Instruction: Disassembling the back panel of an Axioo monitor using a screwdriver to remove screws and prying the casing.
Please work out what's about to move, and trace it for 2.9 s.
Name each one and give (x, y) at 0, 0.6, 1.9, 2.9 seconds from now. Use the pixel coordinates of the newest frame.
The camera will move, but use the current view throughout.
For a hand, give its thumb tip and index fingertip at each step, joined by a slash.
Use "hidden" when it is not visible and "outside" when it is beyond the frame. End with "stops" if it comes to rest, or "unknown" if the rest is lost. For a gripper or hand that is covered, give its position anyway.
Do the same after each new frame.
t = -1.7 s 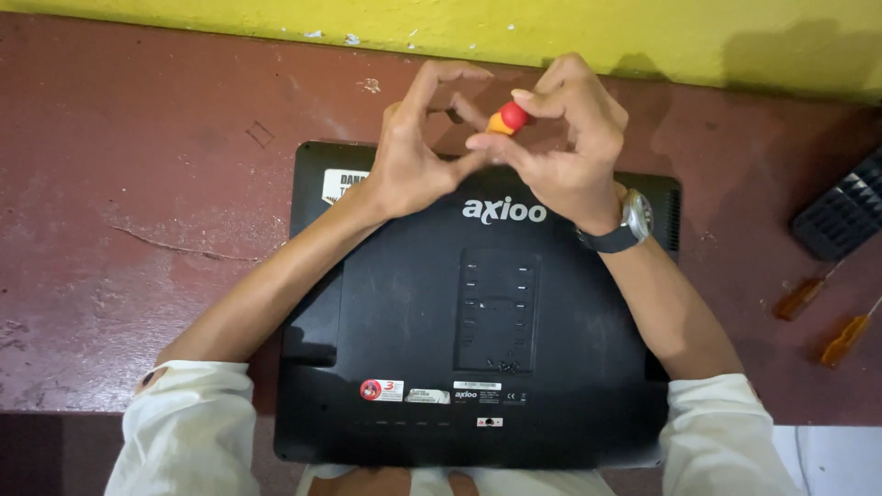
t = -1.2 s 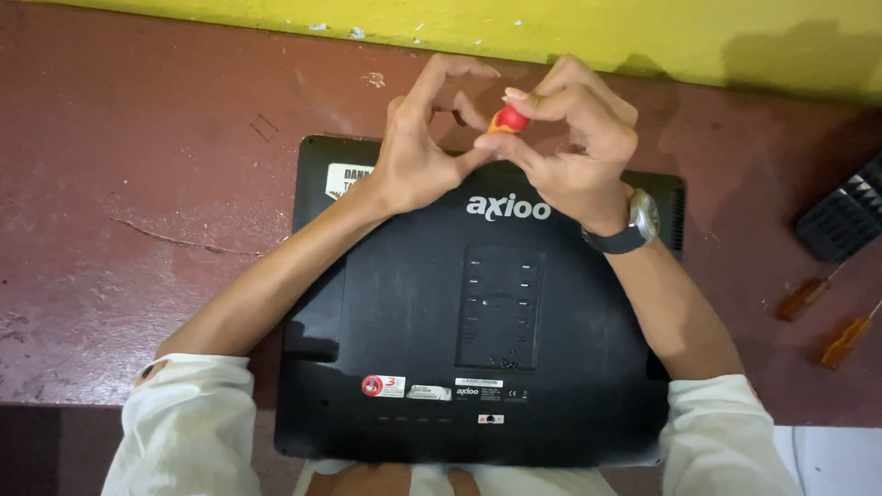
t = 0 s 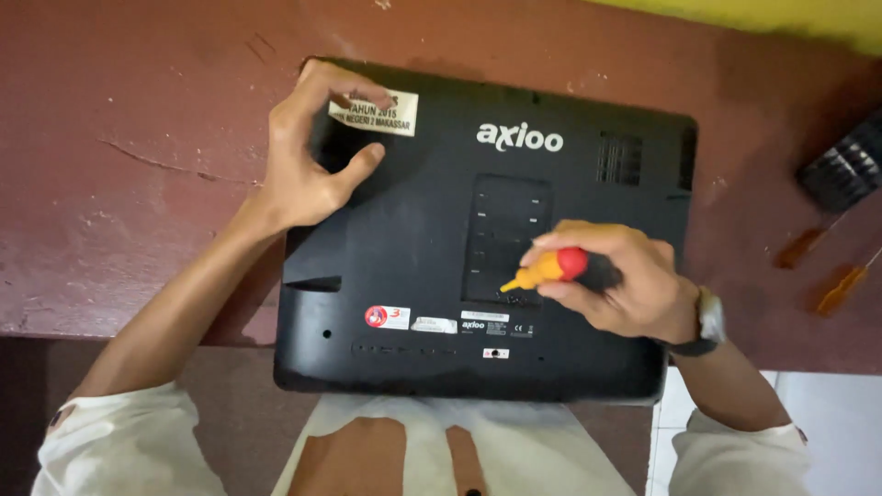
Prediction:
yellow screwdriver with red cap: (543, 270) (642, 207) (596, 205) (330, 10)
small black screw: hidden (511, 236) (477, 210) (302, 74)
left hand: (377, 144)/(381, 105) (503, 250)/(515, 234) (480, 216)/(476, 208) (307, 90)/(333, 50)
right hand: (542, 293)/(548, 238) (679, 225)/(698, 157) (578, 224)/(694, 165) (321, 26)/outside

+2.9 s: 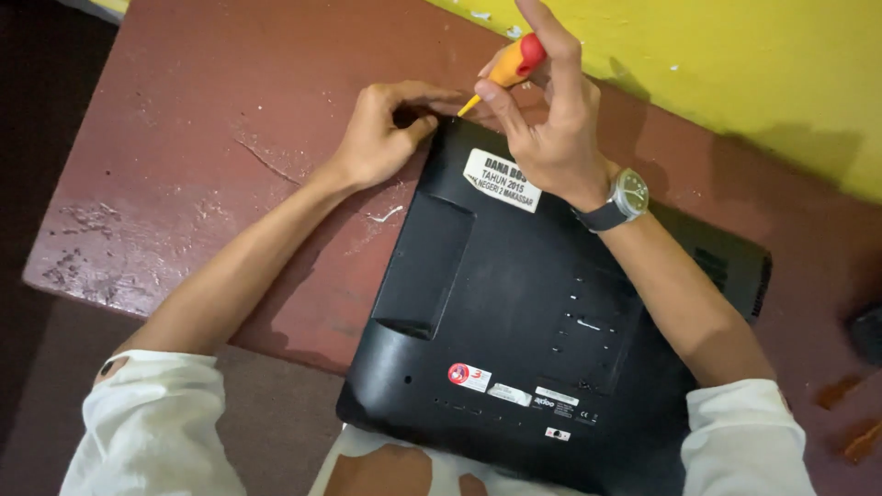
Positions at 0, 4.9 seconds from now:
left hand: (428, 124)/(465, 97) (487, 103)/(504, 57)
right hand: (480, 82)/(525, 8) (461, 72)/(519, 47)

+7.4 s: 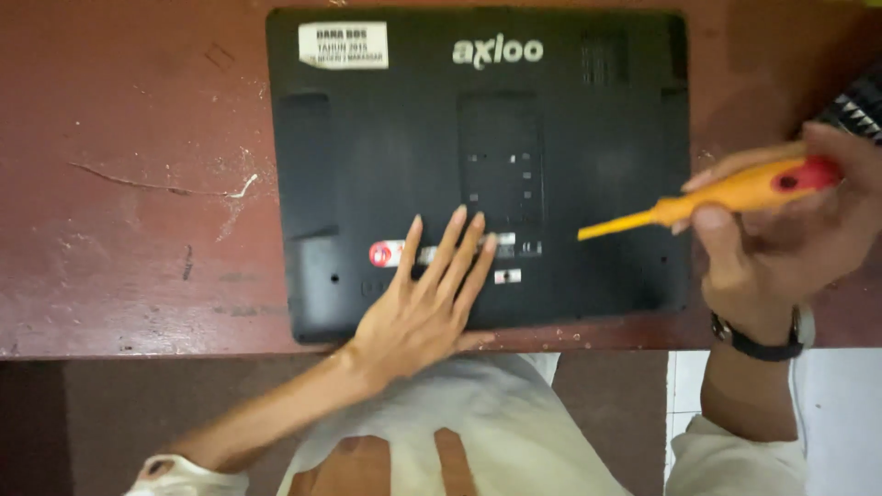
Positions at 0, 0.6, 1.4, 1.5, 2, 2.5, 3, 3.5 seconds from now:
yellow screwdriver with red cap: (714, 198) (680, 149) (485, 64) (407, 65) (231, 64) (241, 77) (223, 79) (225, 65)
black Axioo monitor: (485, 165) (523, 124) (456, 110) stops
small black screw: hidden hidden (384, 159) (340, 149) (244, 131) (253, 135) (257, 130) (222, 128)
left hand: (498, 339)/(496, 239) (516, 301)/(535, 214) (394, 176)/(387, 113) (366, 160)/(365, 117) (300, 128)/(291, 122) (301, 127)/(292, 124) (308, 121)/(286, 109) (253, 129)/(273, 89)
right hand: (703, 203)/(796, 138) (662, 141)/(743, 80) (486, 54)/outside (407, 55)/outside (236, 63)/outside (241, 71)/(217, 17) (220, 88)/(205, 45) (214, 70)/(228, 48)

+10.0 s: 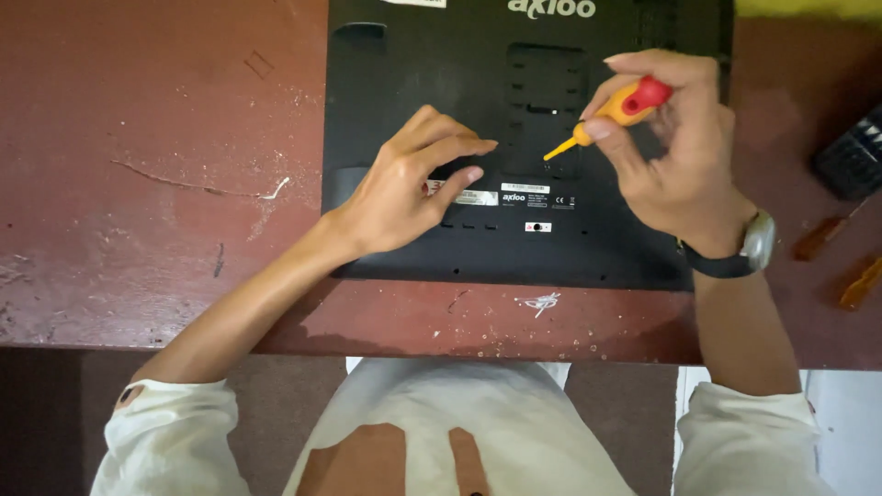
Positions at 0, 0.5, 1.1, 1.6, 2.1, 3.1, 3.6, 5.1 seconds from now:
yellow screwdriver with red cap: (609, 116) (655, 141) (648, 156) (632, 156) (541, 250) (306, 266) (300, 271) (256, 275)
small black screw: (543, 163) (531, 174) (523, 185) (512, 185) (456, 218) (292, 268) (296, 267) hidden
left hand: (478, 169)/(492, 146) (521, 188)/(537, 168) (513, 190)/(525, 175) (504, 194)/(510, 180) (447, 218)/(451, 208) (328, 272)/(296, 248) (326, 271)/(300, 248) (304, 270)/(278, 254)
right hand: (590, 119)/(620, 65) (652, 141)/(711, 81) (651, 154)/(708, 103) (633, 155)/(693, 105) (533, 274)/(570, 235) (325, 274)/(274, 243) (326, 266)/(261, 255) (225, 282)/(293, 260)

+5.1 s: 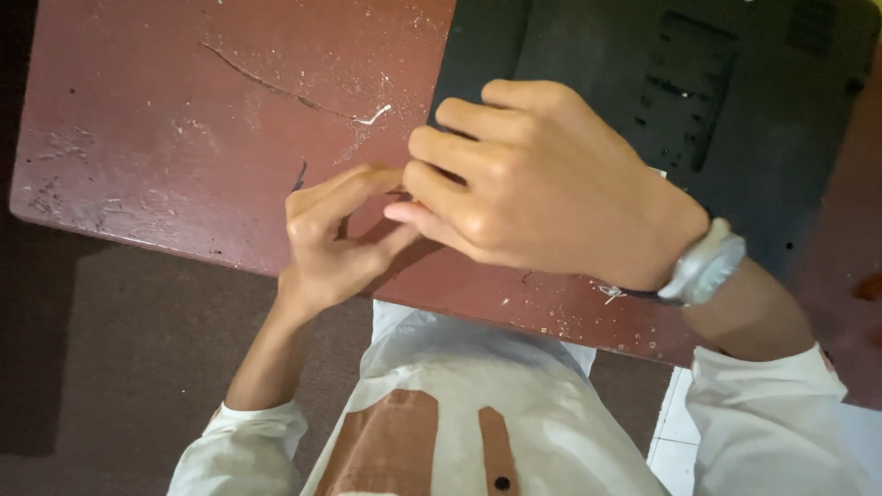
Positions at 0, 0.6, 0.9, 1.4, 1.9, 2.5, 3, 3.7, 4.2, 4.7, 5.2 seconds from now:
yellow screwdriver with red cap: (415, 201) (429, 186) (419, 206) (425, 215) (433, 192) (429, 203) (425, 210) hidden hidden (850, 153) (867, 178)
left hand: (436, 209)/(414, 184) (431, 210)/(425, 185) (430, 217)/(423, 192) (429, 246)/(420, 190) (432, 212)/(428, 205) (434, 214)/(428, 198) (430, 214)/(430, 198) (422, 216)/(421, 202) (449, 227)/(426, 195) (507, 224)/(502, 196) (567, 236)/(571, 190)
right hand: (376, 202)/(462, 192) (406, 215)/(419, 203) (371, 219)/(458, 189) (376, 247)/(446, 189) (398, 239)/(418, 202) (408, 217)/(461, 211) (376, 228)/(477, 205) (517, 183)/(463, 219) (451, 211)/(421, 222) (866, 146)/outside outside

